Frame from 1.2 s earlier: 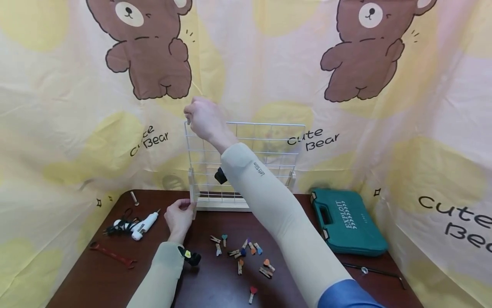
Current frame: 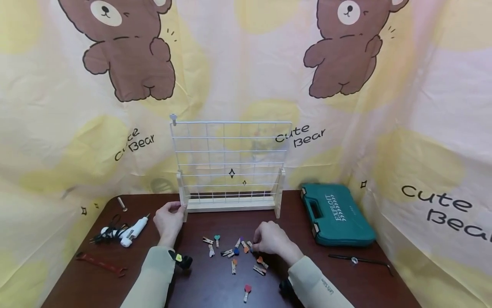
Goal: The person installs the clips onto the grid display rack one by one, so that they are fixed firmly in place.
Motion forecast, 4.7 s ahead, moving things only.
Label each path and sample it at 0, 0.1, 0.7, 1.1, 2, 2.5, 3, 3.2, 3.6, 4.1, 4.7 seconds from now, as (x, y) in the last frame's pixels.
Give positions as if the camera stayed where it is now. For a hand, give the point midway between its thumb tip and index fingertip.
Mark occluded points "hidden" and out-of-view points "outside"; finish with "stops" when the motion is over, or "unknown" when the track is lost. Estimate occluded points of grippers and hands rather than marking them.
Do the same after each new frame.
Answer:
light blue heart wooden clip: (251, 246) (251, 247) (249, 226) (224, 168) (184, 120) stops
purple heart wooden clip: (238, 243) (238, 243) (238, 243) (238, 243) (238, 243) (238, 243) (238, 243) (239, 241) (236, 240) (234, 202) (198, 117)
right hand: (257, 247) (257, 248) (253, 224) (226, 166) (184, 115) (213, 144) (243, 234) (244, 238) (242, 240) (236, 202) (198, 114)

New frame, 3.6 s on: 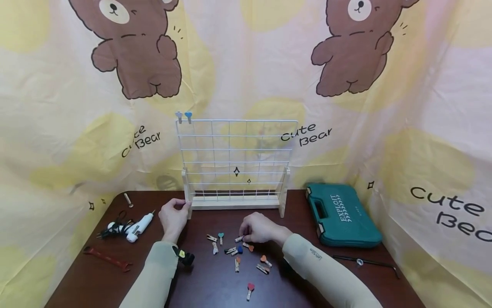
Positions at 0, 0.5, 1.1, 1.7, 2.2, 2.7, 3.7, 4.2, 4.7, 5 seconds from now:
purple heart wooden clip: (240, 239) (238, 200) (204, 115) (198, 117) stops
orange heart wooden clip: (248, 246) (248, 246) (248, 246) (248, 246) (248, 246) (248, 247) (238, 180) (214, 117) (209, 116) (209, 117)
right hand: (246, 239) (240, 201) (204, 112) (198, 113) (224, 143) (251, 240) (239, 182) (215, 116) (208, 112) (225, 130)

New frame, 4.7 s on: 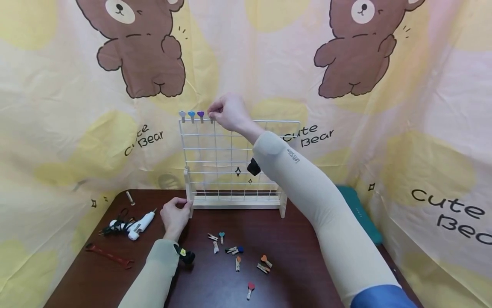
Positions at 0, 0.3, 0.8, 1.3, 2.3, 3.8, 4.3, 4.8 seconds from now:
orange heart wooden clip: (266, 260) (266, 260) (266, 260) (266, 260) (229, 121) (220, 117) stops
salmon pink heart wooden clip: (263, 268) (263, 268) (263, 268) (263, 268) (263, 268) (263, 268) (262, 274) (256, 198)
right hand: (212, 112) (228, 130) (266, 245) (268, 259) (231, 118) (269, 262) (268, 275) (258, 199)

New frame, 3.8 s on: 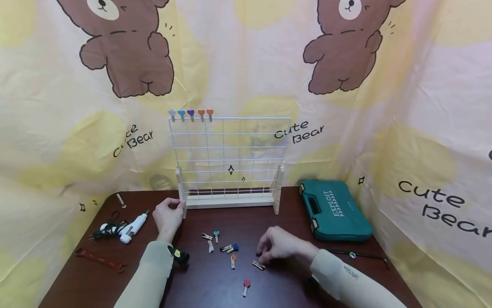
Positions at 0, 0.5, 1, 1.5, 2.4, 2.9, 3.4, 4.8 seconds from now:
salmon pink heart wooden clip: (258, 265) (257, 270) (249, 196) (223, 116) (219, 115) stops
navy heart wooden clip: (233, 249) (233, 249) (233, 249) (233, 249) (233, 249) (233, 249) (234, 248) (229, 114)
right hand: (263, 258) (263, 271) (251, 196) (225, 114) (229, 157) (237, 242) (242, 248) (231, 108)

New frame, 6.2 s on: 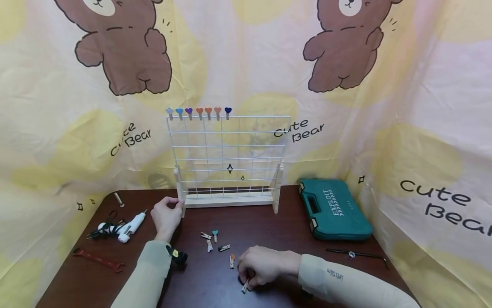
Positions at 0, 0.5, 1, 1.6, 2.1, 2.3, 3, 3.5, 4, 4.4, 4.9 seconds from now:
red heart wooden clip: (245, 287) (249, 216) (241, 112) (237, 112) stops
orange heart wooden clip: (232, 261) (232, 261) (232, 261) (232, 261) (232, 261) (232, 261) (234, 259) (246, 231) (252, 123) (245, 111) (244, 113)
right hand: (251, 287) (250, 218) (244, 111) (238, 107) (242, 207) (237, 250) (240, 259) (249, 233) (254, 121) (248, 107) (246, 125)

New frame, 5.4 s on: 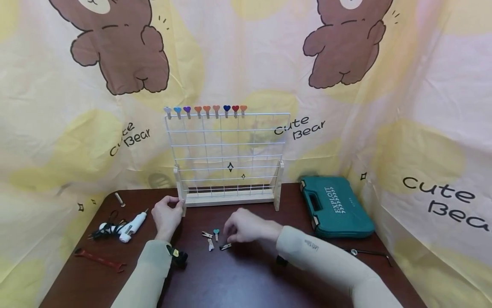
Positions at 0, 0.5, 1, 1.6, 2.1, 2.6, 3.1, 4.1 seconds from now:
dark green heart wooden clip: (225, 246) (224, 247) (241, 220) (261, 112) (254, 110) stops
teal heart wooden clip: (216, 234) (216, 234) (216, 234) (216, 234) (216, 234) (216, 234) (216, 234) (255, 141)
right hand: (229, 237) (227, 248) (241, 222) (261, 113) (255, 109) (240, 167) (218, 234) (256, 141)

